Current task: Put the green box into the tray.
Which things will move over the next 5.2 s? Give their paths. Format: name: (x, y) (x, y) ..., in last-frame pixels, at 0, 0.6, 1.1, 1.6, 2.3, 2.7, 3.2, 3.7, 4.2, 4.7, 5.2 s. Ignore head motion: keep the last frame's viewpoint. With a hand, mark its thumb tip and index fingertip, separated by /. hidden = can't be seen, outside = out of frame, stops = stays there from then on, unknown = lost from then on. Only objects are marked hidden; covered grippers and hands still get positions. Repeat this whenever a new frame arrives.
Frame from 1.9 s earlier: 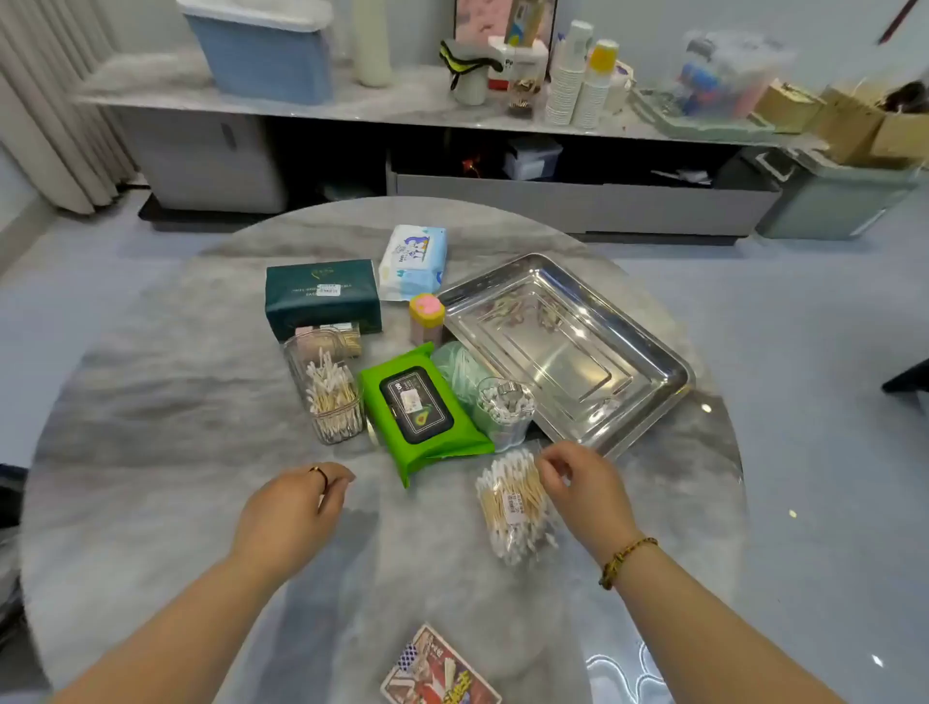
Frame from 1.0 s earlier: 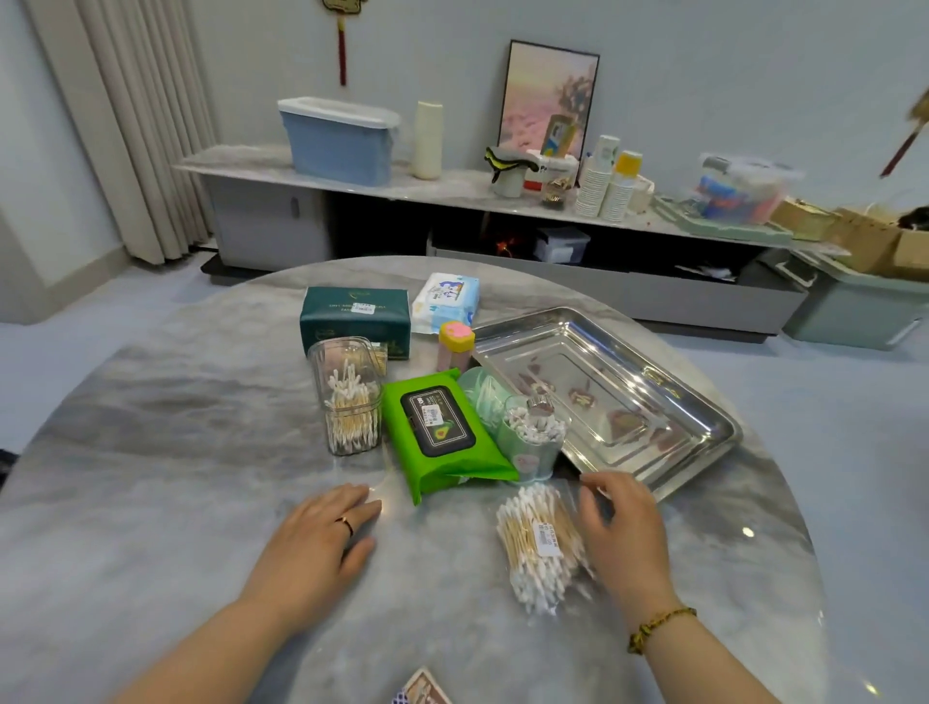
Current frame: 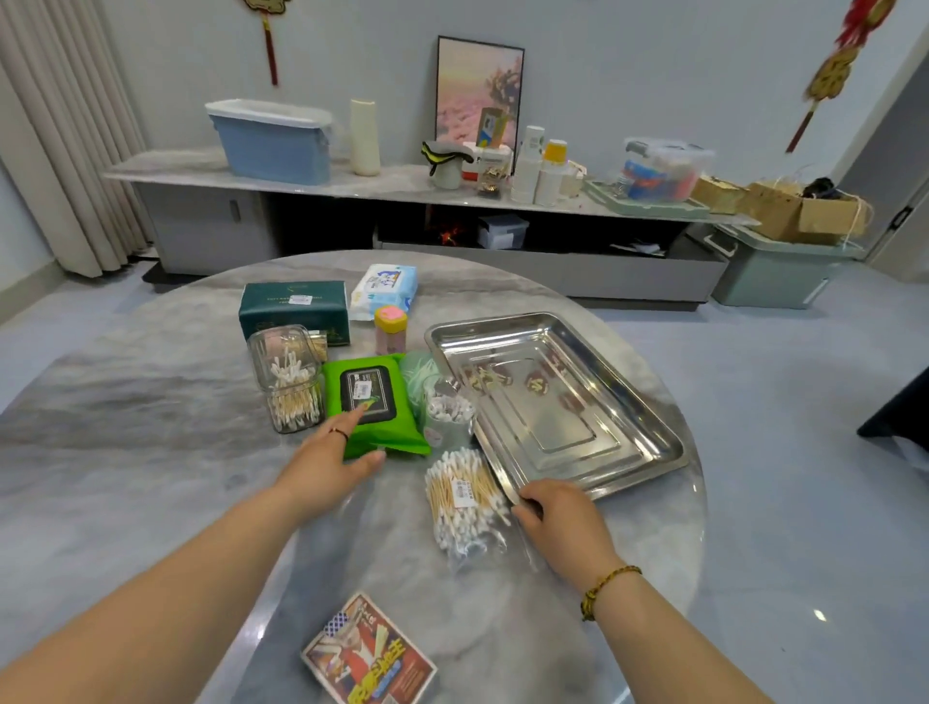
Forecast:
stainless steel tray: (552, 404) (570, 467) (570, 489) (548, 483) stops
red playing card box: (369, 658) (378, 663) (358, 648) (307, 570) hidden hidden hidden (300, 581) stops
dark green tissue box: (295, 311) (295, 311) (295, 311) (295, 311) (295, 311) (283, 307) (264, 274) (382, 248) (545, 396) (523, 393) (522, 388)
left hand: (383, 446)/(365, 396) (370, 639)/(387, 543) (342, 686)/(349, 582) (303, 599)/(301, 498) (193, 410)/(173, 388) (191, 406)/(170, 378) (190, 408)/(170, 381) (228, 447)/(223, 415) (333, 501)/(330, 450) (339, 499)/(336, 457) (340, 497)/(337, 456)
right hand: (513, 497)/(529, 522) (468, 576)/(499, 610) (453, 602)/(473, 636) (389, 456)/(393, 436) (293, 296)/(306, 272) (277, 327)/(282, 275) (267, 296)/(256, 225) (376, 279)/(377, 183) (530, 416)/(533, 339) (515, 413)/(501, 343) (478, 378)/(496, 342)

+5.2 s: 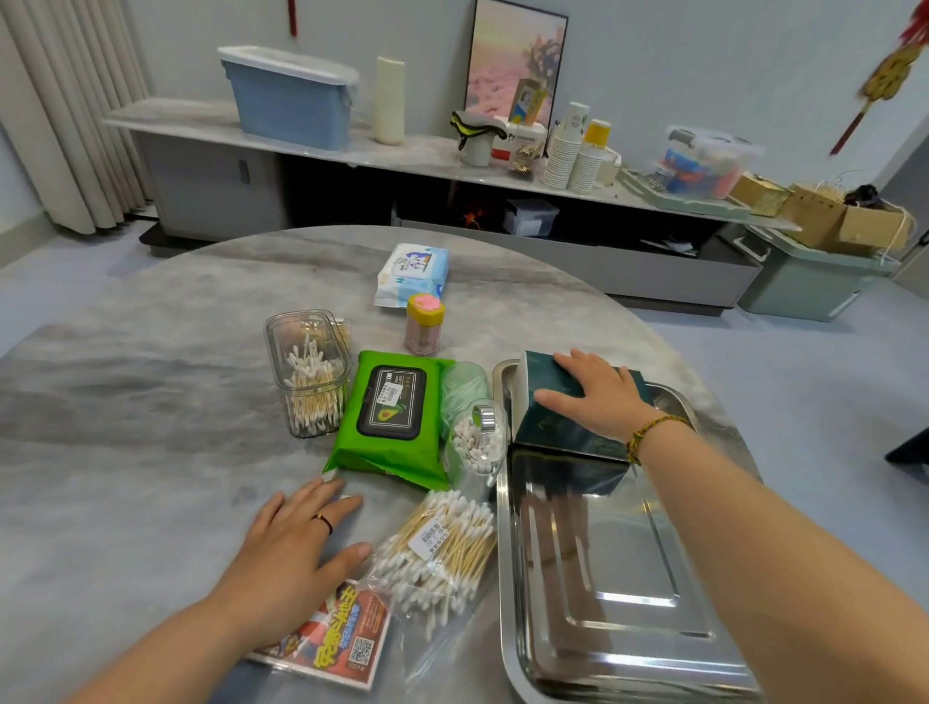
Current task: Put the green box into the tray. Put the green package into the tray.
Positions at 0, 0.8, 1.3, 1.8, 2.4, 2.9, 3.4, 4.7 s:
bright green wipes package: (393, 414) (396, 412) (373, 426) (351, 469) (384, 440) (657, 510) (595, 494) (573, 485)
left hand: (370, 526)/(365, 472) (357, 427)/(335, 444) (326, 477)/(321, 488) (316, 491)/(293, 463) (335, 512)/(297, 398) (518, 557)/(528, 503) (525, 601)/(519, 507) (278, 480)/(295, 459)
right hand: (532, 390)/(549, 348) (467, 375)/(453, 354) (404, 450)/(402, 412) (331, 461)/(377, 454) (366, 477)/(403, 391) (650, 525)/(673, 508) (588, 492)/(605, 521) (543, 432)/(530, 401)

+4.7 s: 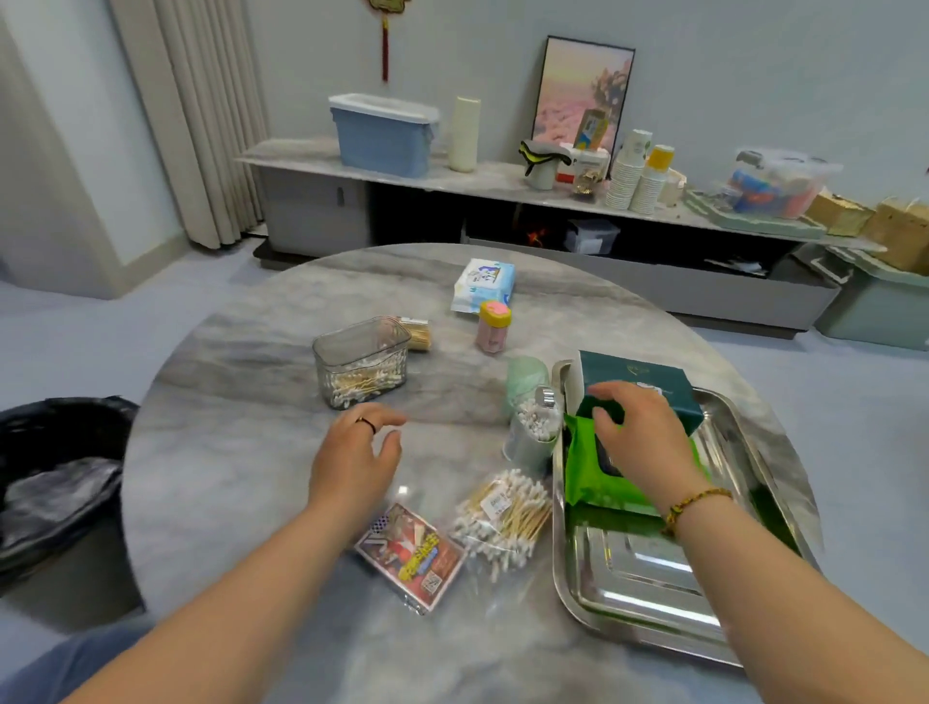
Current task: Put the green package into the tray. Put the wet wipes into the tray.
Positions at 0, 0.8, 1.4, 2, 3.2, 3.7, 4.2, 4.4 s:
blue and white wet wipes pack: (483, 284) (483, 284) (478, 276) (431, 260) (574, 329) (670, 441) (664, 458) (652, 445)
left hand: (390, 428)/(401, 415) (310, 359)/(298, 333) (313, 361)/(300, 334) (265, 340)/(274, 331) (510, 341)/(511, 324) (636, 446)/(618, 391) (670, 501)/(653, 434) (638, 477)/(613, 421)
right hand: (593, 408)/(583, 385) (436, 299)/(432, 295) (455, 287)/(452, 286) (440, 200)/(432, 202) (708, 335)/(740, 278) (740, 444)/(730, 430) (725, 452)/(715, 452) (711, 441)/(711, 436)

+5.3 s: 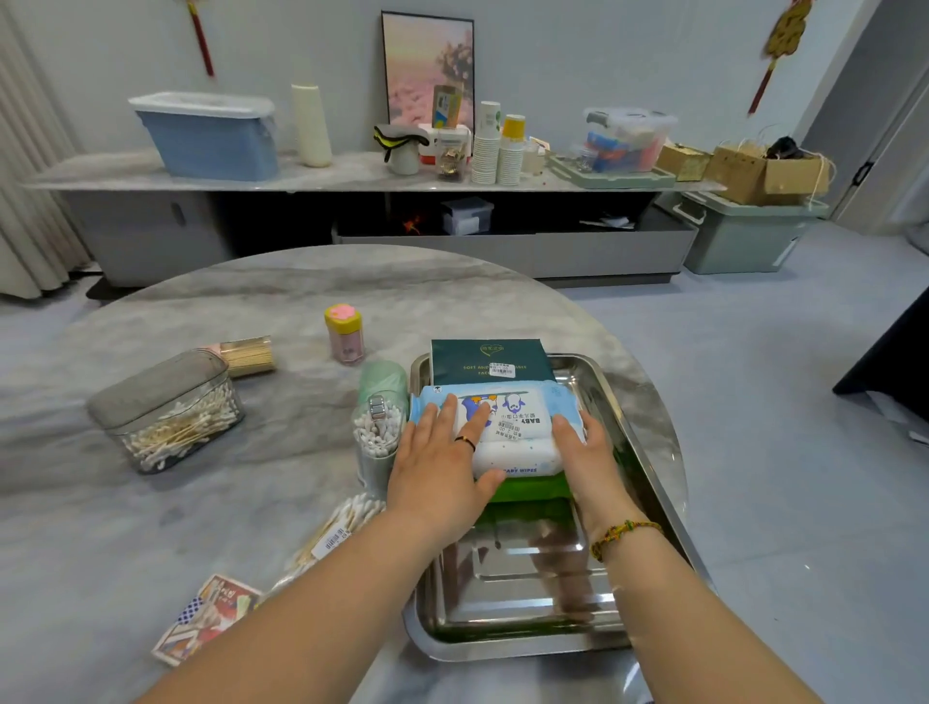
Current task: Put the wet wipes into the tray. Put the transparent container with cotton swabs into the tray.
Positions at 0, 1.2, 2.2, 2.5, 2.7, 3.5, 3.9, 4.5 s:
red playing card box: (208, 620) (229, 644) (195, 618) stops
blue and white wet wipes pack: (498, 428) (457, 437) stops
transparent rectangular container of cotton swabs: (167, 409) (167, 409) (167, 409) (169, 405) (171, 403) (252, 445) (409, 462) (650, 380)
plastic bag of cotton swabs: (337, 531) (330, 564) (312, 547) (287, 511) (286, 506) (306, 509) stops
left hand: (502, 458)/(478, 388) (238, 678)/(257, 545) (154, 453)/(71, 420) (173, 449)/(79, 406) (184, 441)/(125, 412) (206, 489)/(209, 406) (365, 490)/(353, 407) (455, 512)/(415, 450)
right hand: (552, 414)/(559, 400) (332, 577)/(332, 507) (299, 557)/(316, 489) (281, 511)/(293, 448) (276, 512)/(291, 432) (249, 454)/(250, 312) (418, 489)/(404, 388) (654, 381)/(693, 342)

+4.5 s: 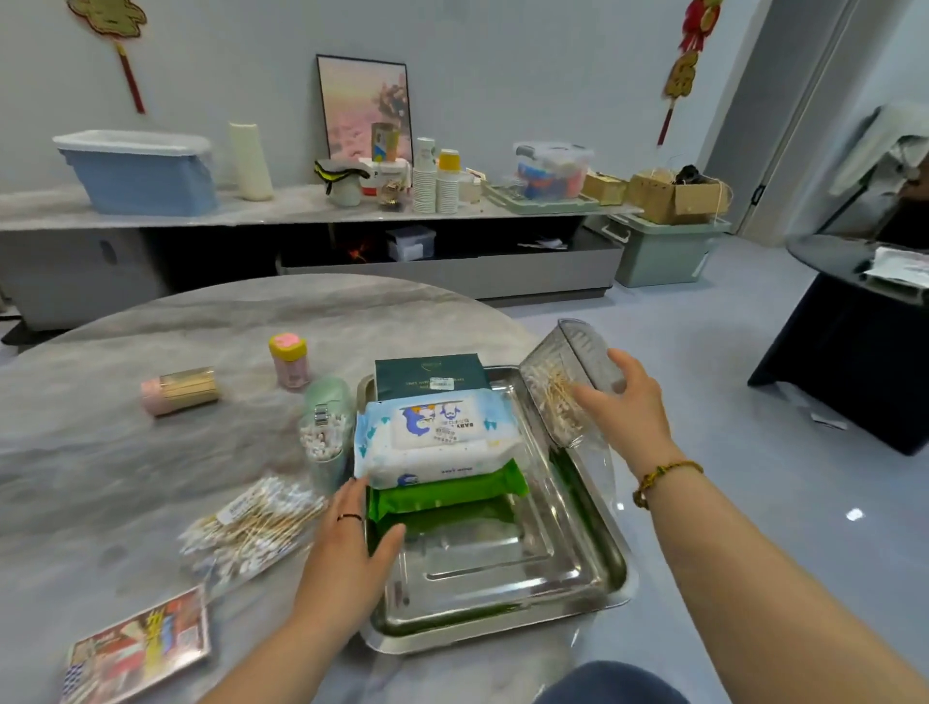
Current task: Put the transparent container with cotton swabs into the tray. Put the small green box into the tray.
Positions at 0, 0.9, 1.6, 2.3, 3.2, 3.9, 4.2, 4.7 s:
transparent rectangular container of cotton swabs: (569, 380) (510, 372) stops
small pale green cylindrical box: (328, 396) (328, 396) (328, 396) (328, 396) (328, 396) (309, 410) (305, 402) (314, 342)
left hand: (401, 516)/(361, 463) (407, 510)/(360, 441) (406, 512)/(367, 441) (383, 527)/(338, 447) (109, 531)/(109, 497) (144, 510)/(142, 475) (144, 507)/(143, 474) (180, 498)/(191, 457)
right hand: (569, 380)/(600, 344) (495, 375)/(526, 351) (501, 389)/(513, 359) (466, 467)/(483, 409) (269, 371)/(288, 342) (286, 435)/(290, 378) (283, 423)/(289, 357) (294, 346)/(321, 307)

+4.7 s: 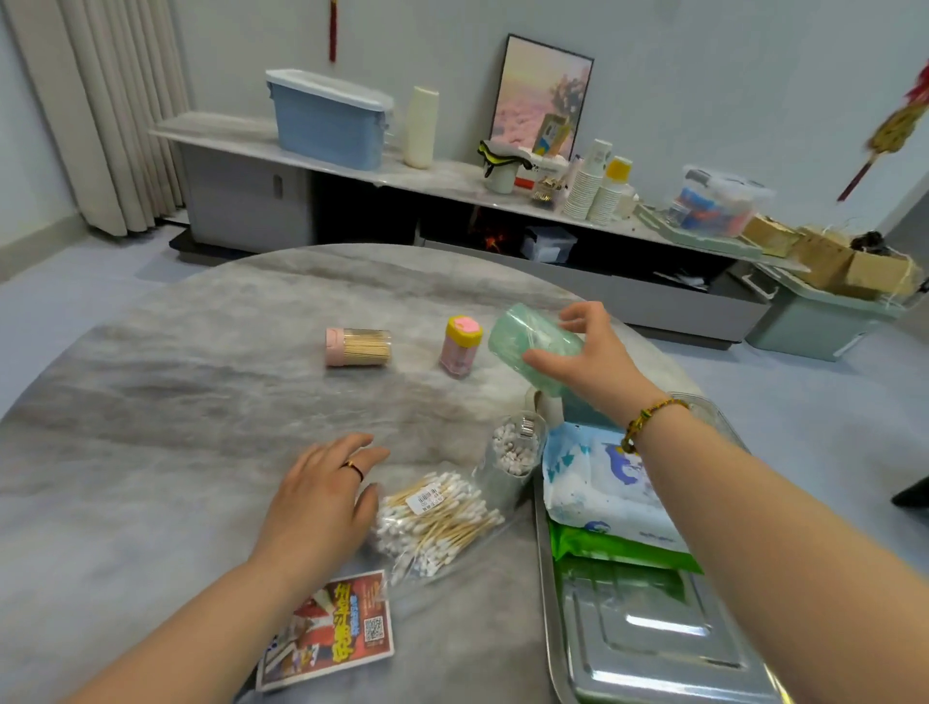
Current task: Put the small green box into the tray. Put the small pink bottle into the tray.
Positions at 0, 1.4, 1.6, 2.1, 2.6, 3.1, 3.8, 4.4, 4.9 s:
small pale green cylindrical box: (534, 347) (756, 534) (747, 526) (741, 516) (746, 507) stops
small toothpick bottle with pink cap: (359, 347) (359, 347) (359, 347) (359, 347) (359, 347) (359, 347) (341, 346) (354, 352) (551, 360)
left hand: (379, 472)/(390, 430) (591, 625)/(580, 542) (593, 625)/(583, 544) (592, 624)/(583, 546) (580, 614)/(591, 573) (305, 499)/(314, 464) (276, 465)/(269, 429) (277, 463)/(271, 428) (392, 488)/(389, 433)
right hand: (523, 348)/(552, 312) (716, 562)/(790, 494) (713, 552)/(771, 500) (708, 546)/(765, 496) (795, 543)/(785, 515) (523, 427)/(515, 404) (345, 366)/(343, 309) (344, 372)/(359, 336) (517, 379)/(567, 318)

